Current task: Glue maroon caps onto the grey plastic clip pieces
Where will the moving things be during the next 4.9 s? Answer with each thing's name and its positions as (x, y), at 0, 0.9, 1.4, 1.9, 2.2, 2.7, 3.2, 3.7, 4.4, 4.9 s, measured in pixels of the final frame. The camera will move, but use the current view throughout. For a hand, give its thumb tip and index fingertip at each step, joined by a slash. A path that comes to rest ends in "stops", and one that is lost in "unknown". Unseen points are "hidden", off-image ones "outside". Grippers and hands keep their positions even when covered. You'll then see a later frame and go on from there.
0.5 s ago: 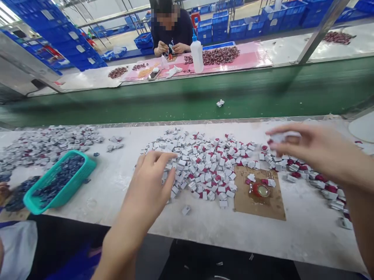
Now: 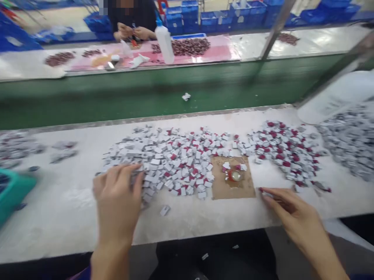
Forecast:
grey clip with maroon cap: (266, 194) (245, 176) (256, 174) (260, 175) (268, 176) (225, 114) (213, 105) (205, 100) (181, 116) (181, 116)
small grey plastic piece: hidden (218, 184) (238, 173) (252, 172) (256, 175) hidden hidden hidden (179, 117) (179, 117)
grey clip with maroon cap: hidden hidden hidden hidden hidden (269, 163) (270, 160) (270, 168) (265, 179) hidden
left hand: (142, 174)/(145, 164) (214, 191)/(215, 186) (236, 178)/(238, 175) (248, 177)/(251, 176) (245, 183)/(248, 182) (217, 119)/(220, 114) (214, 105)/(209, 102) (209, 103)/(203, 99) (164, 174)/(164, 169) (155, 179)/(160, 172)
right hand: (264, 194)/(262, 191) (248, 182)/(242, 177) (256, 177)/(254, 171) (253, 180)/(252, 174) (250, 185)/(248, 179) (265, 161)/(258, 151) (267, 160)/(262, 158) (265, 169)/(261, 167) (270, 185)/(267, 180) unknown

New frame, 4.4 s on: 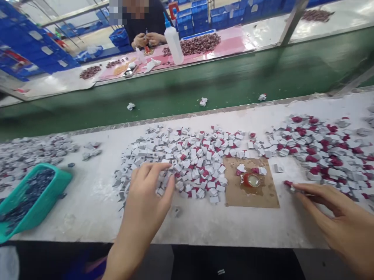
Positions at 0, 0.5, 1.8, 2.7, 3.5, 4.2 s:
grey clip with maroon cap: (289, 185) hidden (263, 184) (255, 188) (206, 93) (194, 100)
small grey plastic piece: hidden hidden (232, 194) (244, 183) (211, 132) (191, 102)
left hand: (171, 176)/(171, 170) (164, 180)/(168, 172) (231, 195)/(234, 190) (250, 187)/(251, 182) (208, 97)/(206, 97) (164, 140)/(165, 136)

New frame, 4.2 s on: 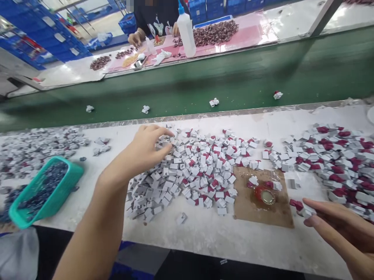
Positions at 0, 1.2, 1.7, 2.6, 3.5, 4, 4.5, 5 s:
grey clip with maroon cap: hidden (316, 202) (316, 198) (221, 103) (214, 118) stops
small grey plastic piece: hidden (283, 191) (301, 192) hidden (210, 119) stops
grey clip with maroon cap: hidden hidden hidden (230, 97) (312, 190) (304, 199) (296, 208) (289, 217)
left hand: (175, 145)/(176, 139) (275, 192)/(277, 188) (294, 193)/(293, 188) (221, 105)/(219, 103) (215, 145)/(215, 137) (166, 174)/(171, 166) (174, 168)/(173, 167) (209, 183)/(201, 173)

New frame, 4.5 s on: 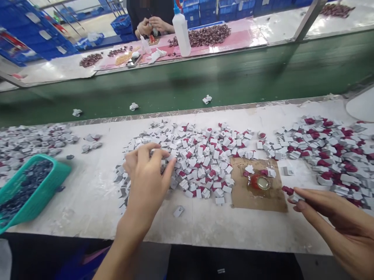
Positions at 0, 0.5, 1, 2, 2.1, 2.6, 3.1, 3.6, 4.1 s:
grey clip with maroon cap: (286, 180) (281, 189) (275, 185) (285, 183) (283, 182) (268, 185) (235, 97) (245, 92) (202, 113)
small grey plastic piece: hidden (199, 169) (223, 183) (285, 180) (286, 179) (277, 183) (248, 157) (223, 135) (200, 115)
grey clip with maroon cap: hidden hidden hidden hidden hidden hidden (356, 136) outside (279, 173)
left hand: (170, 159)/(168, 159) (206, 167)/(198, 161) (221, 187)/(223, 185) (280, 182)/(276, 177) (281, 183)/(277, 179) (281, 187)/(273, 177) (248, 95)/(242, 94) (254, 90)/(247, 85) (271, 164)/(285, 173)

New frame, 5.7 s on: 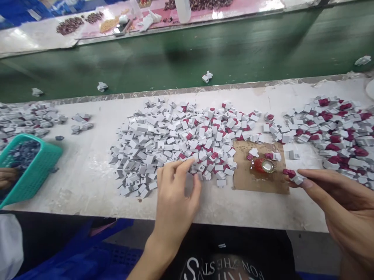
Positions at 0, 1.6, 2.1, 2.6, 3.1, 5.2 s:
grey clip with maroon cap: (294, 177) (301, 165) (333, 178) (305, 173) (284, 63) (224, 66)
small grey plastic piece: hidden hidden (295, 171) (297, 169) hidden (219, 68)
right hand: (299, 179)/(300, 173) (293, 169)/(289, 165) (312, 176)/(310, 170) (292, 175)/(288, 170) (280, 71)/(278, 55) (307, 179)/(302, 171)

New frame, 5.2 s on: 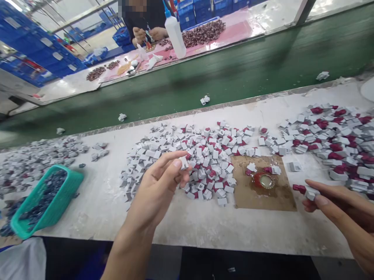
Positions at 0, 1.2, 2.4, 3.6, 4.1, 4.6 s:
grey clip with maroon cap: (307, 191) (284, 178) (304, 181) (231, 85) (208, 66) (208, 66)
small grey plastic piece: (183, 163) (234, 216) (294, 177) hidden (204, 69) (204, 69)
grey clip with maroon cap: hidden hidden hidden (253, 95) (276, 130) (302, 168)
left hand: (182, 156)/(186, 156) (224, 221)/(226, 213) (285, 188)/(284, 184) (234, 86)/(228, 89) (211, 107)/(212, 103) (153, 142)/(152, 142)
right hand: (310, 194)/(305, 184) (285, 186)/(280, 178) (283, 186)/(275, 177) (245, 95)/(244, 98) unknown

